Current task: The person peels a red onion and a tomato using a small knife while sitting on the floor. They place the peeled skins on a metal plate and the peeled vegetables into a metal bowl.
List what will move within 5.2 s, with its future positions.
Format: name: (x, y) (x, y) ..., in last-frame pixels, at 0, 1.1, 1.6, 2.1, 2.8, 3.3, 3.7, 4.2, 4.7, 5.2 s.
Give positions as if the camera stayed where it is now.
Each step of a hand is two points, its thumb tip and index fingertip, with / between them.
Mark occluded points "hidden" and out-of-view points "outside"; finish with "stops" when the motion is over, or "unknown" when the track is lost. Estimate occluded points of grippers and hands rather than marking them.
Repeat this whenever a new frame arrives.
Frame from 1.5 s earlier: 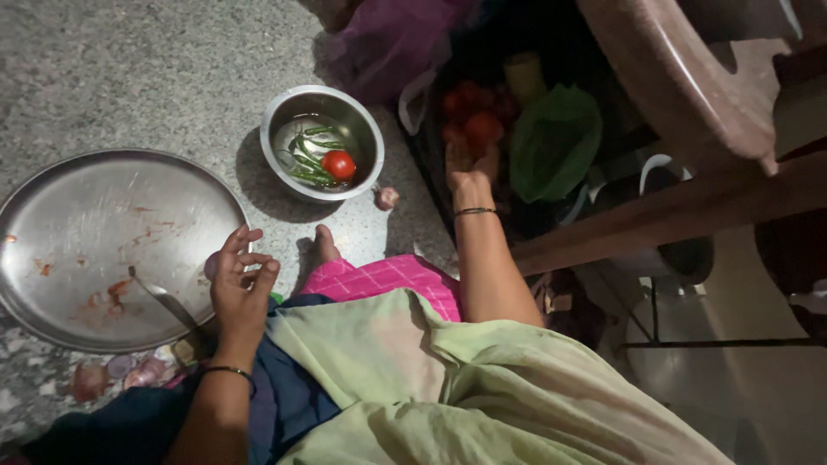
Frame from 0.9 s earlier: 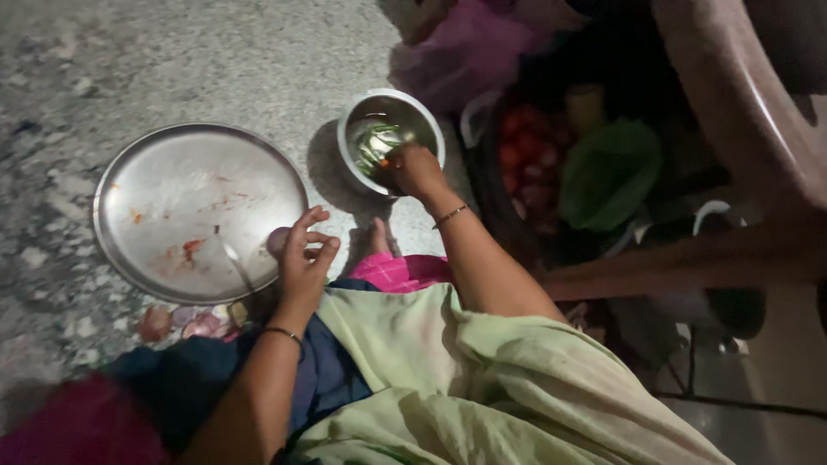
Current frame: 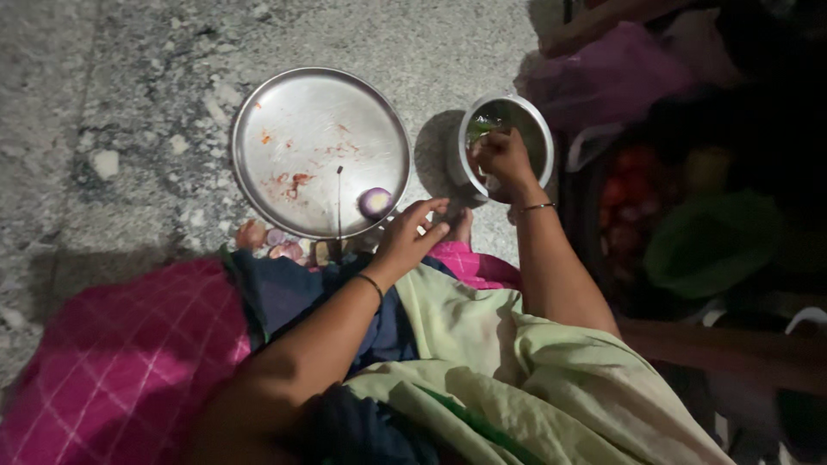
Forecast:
red tomato: (479, 150) (473, 158) (467, 168) (462, 162) (470, 176) stops
bunch of green chillies: (487, 129) (512, 163) (499, 166) (506, 159) (509, 164) (559, 156) (545, 156) (545, 182) (554, 176) (538, 163)
left hand: (447, 229)/(444, 200) (438, 222)/(439, 199) (437, 221)/(439, 198) (433, 220)/(434, 197) (424, 219)/(428, 196) (497, 170)/(491, 157) (497, 189)/(483, 182) (489, 164)/(485, 164) (510, 148)/(515, 148) (495, 167)/(503, 151)
right hand: (476, 154)/(484, 142) (465, 166)/(469, 150) (498, 135)/(494, 129) (461, 170)/(461, 156) (524, 159)/(521, 149) (554, 153)/(554, 144) (549, 162)/(549, 151) (537, 164)/(536, 155) (523, 164)/(524, 156) (506, 165)/(507, 156)

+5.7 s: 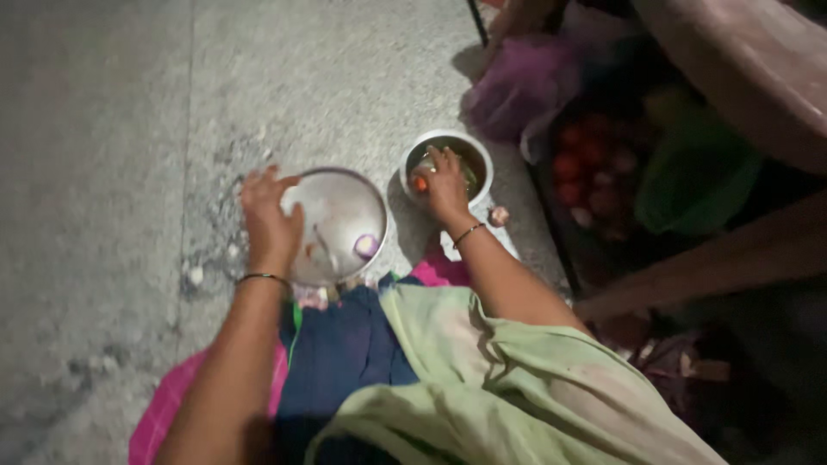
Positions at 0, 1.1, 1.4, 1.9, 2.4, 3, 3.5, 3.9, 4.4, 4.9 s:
bunch of green chillies: (465, 174) (393, 178) stops
peeled red onion: (366, 245) (358, 255) (355, 249) (325, 242) (320, 242) (321, 245) (328, 249) (335, 251) (332, 248) (319, 243)
left hand: (295, 207)/(295, 180) (259, 271)/(259, 269) (267, 273)/(260, 265) (323, 261)/(314, 242) (317, 254)/(315, 237) (311, 248)/(309, 238) (317, 249)/(317, 244) (323, 250)/(318, 242) (321, 251)/(315, 238) (307, 250)/(308, 233)
right hand: (426, 188)/(416, 174) (358, 262)/(347, 255) (353, 253)/(347, 239) (321, 247)/(317, 234) (316, 246)/(314, 234) (316, 248)/(315, 234) (329, 247)/(327, 241) (334, 249)/(333, 241) (333, 249)/(329, 236) (358, 232)/(357, 222)

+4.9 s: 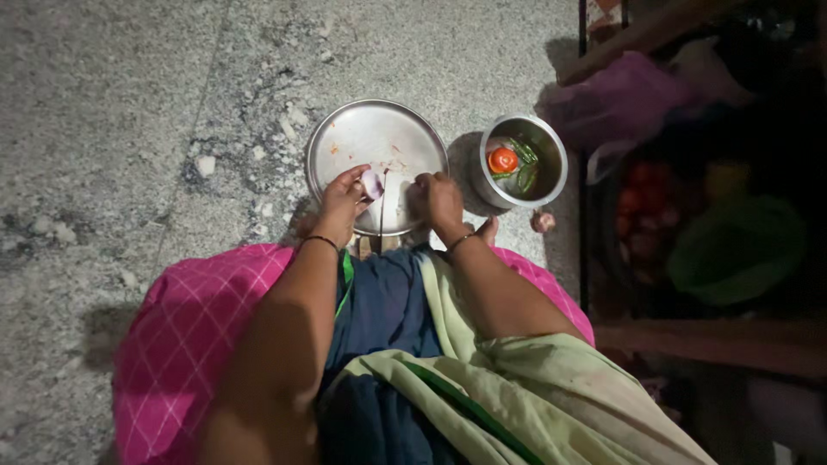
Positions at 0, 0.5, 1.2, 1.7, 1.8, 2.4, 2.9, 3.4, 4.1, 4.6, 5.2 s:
peeled red onion: (371, 185) (377, 181) (397, 181) (390, 186) (391, 186) (388, 195) (388, 193) (383, 186) (383, 201) (383, 210) (380, 200)
left hand: (361, 187)/(368, 171) (366, 186)/(372, 168) (385, 193)/(386, 190) (382, 194)/(383, 184) (382, 194)/(382, 184) (378, 197)/(381, 196) (377, 198)/(380, 199) (379, 194)/(381, 181) (379, 195)/(375, 185) (376, 194)/(374, 189) (381, 201)/(380, 188)
right hand: (416, 191)/(419, 181) (399, 197)/(398, 171) (402, 191)/(402, 166) (390, 198)/(391, 176) (390, 197)/(391, 176) (389, 192)/(387, 185) (393, 199)/(392, 184) (388, 193)/(388, 178) (391, 196)/(387, 190) (387, 195)/(384, 194) (433, 176)/(433, 169)

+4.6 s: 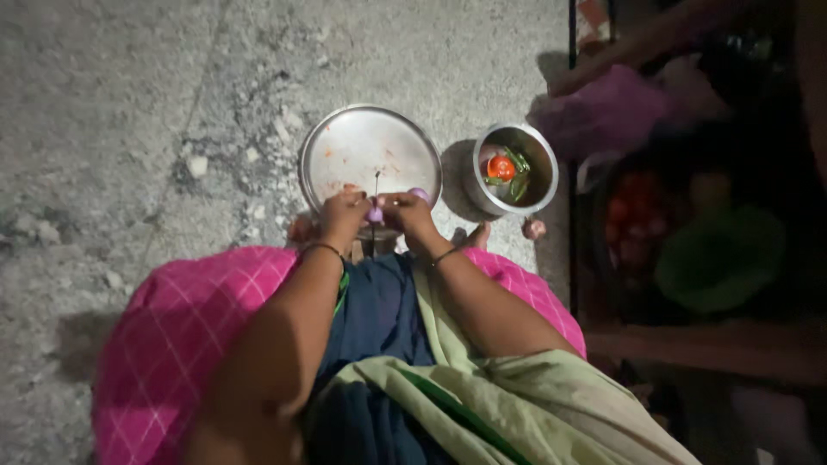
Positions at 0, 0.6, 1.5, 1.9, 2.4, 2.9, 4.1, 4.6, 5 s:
peeled red onion: (375, 213) (372, 203) (380, 196) (374, 210) (379, 191) (376, 208) (378, 191) (377, 192) (374, 207)
right hand: (380, 199)/(376, 197) (427, 180)/(427, 173) (391, 196)/(384, 186) (383, 207)/(378, 207) (385, 190)/(380, 185) (380, 207)/(377, 206) (383, 192)/(379, 187) (385, 194)/(380, 188) (380, 205)/(376, 203)

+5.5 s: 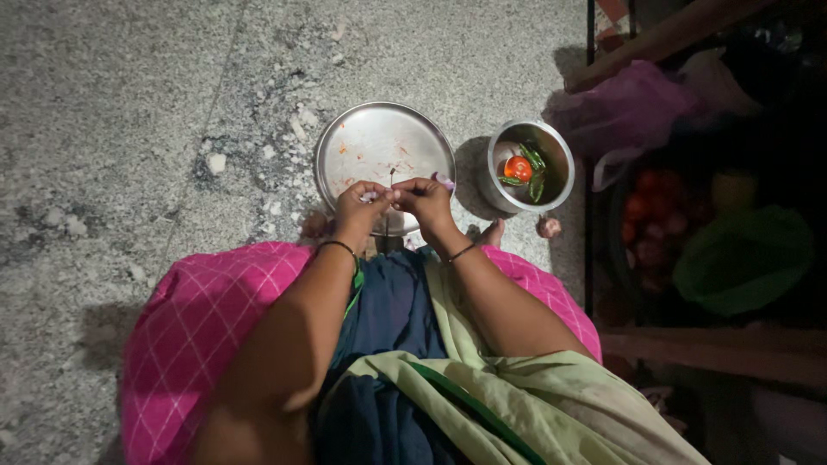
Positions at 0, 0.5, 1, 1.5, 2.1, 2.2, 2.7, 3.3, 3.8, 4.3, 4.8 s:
peeled red onion: (389, 195) (387, 191) (385, 208) (382, 219) hidden hidden hidden hidden hidden hidden hidden
red onion wedge: (443, 181) (443, 181) (443, 181) (431, 177) (407, 191) (398, 198) (395, 193) (396, 191) (394, 190) stops
left hand: (392, 194)/(386, 194) (387, 192)/(382, 189) (377, 200)/(379, 196) (375, 200)/(382, 192) (377, 192)/(379, 184) (381, 190)/(384, 189) (385, 192)/(386, 186) (393, 195)/(388, 191) stops
right hand: (395, 195)/(395, 192) (395, 190)/(395, 186) (395, 209)/(393, 206) (431, 188)/(425, 175) (406, 190)/(403, 182) (408, 189)/(406, 185) (404, 196)/(399, 184) (403, 197)/(397, 193) stops

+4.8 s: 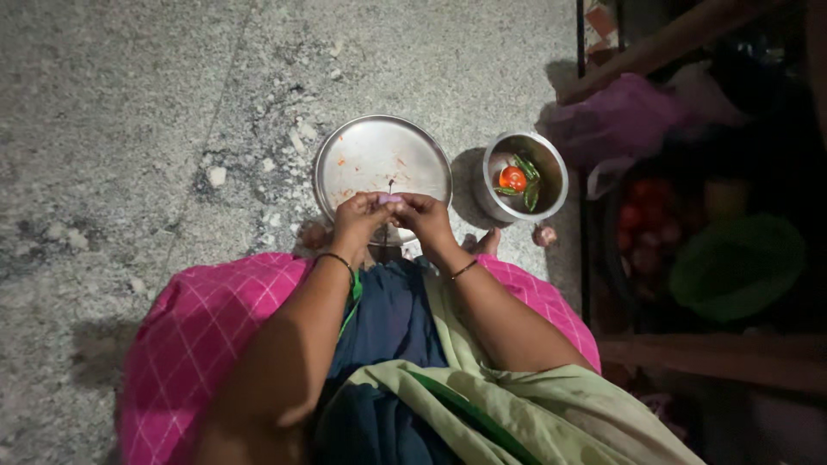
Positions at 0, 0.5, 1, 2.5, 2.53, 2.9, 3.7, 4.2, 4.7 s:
red onion half: (426, 202) (426, 202) (426, 202) (426, 202) (426, 202) (426, 202) (426, 202) (422, 202) (405, 197)
red onion wedge: (389, 199) (383, 218) (386, 206) (380, 202) (380, 203) (378, 212) (379, 217) (382, 215) hidden
left hand: (391, 205)/(389, 199) (392, 220)/(385, 216) (392, 209)/(386, 203) (386, 206)/(380, 201) (387, 206)/(380, 200) (386, 210)/(380, 205) (376, 221)/(375, 213) (373, 201)/(377, 196) (377, 200)/(373, 190)
right hand: (398, 206)/(392, 199) (394, 223)/(391, 226) (395, 206)/(391, 204) (393, 207)/(391, 202) (393, 206)/(391, 201) (390, 212)/(385, 210) (391, 221)/(390, 218) (421, 198)/(423, 191) (401, 216)/(402, 178)

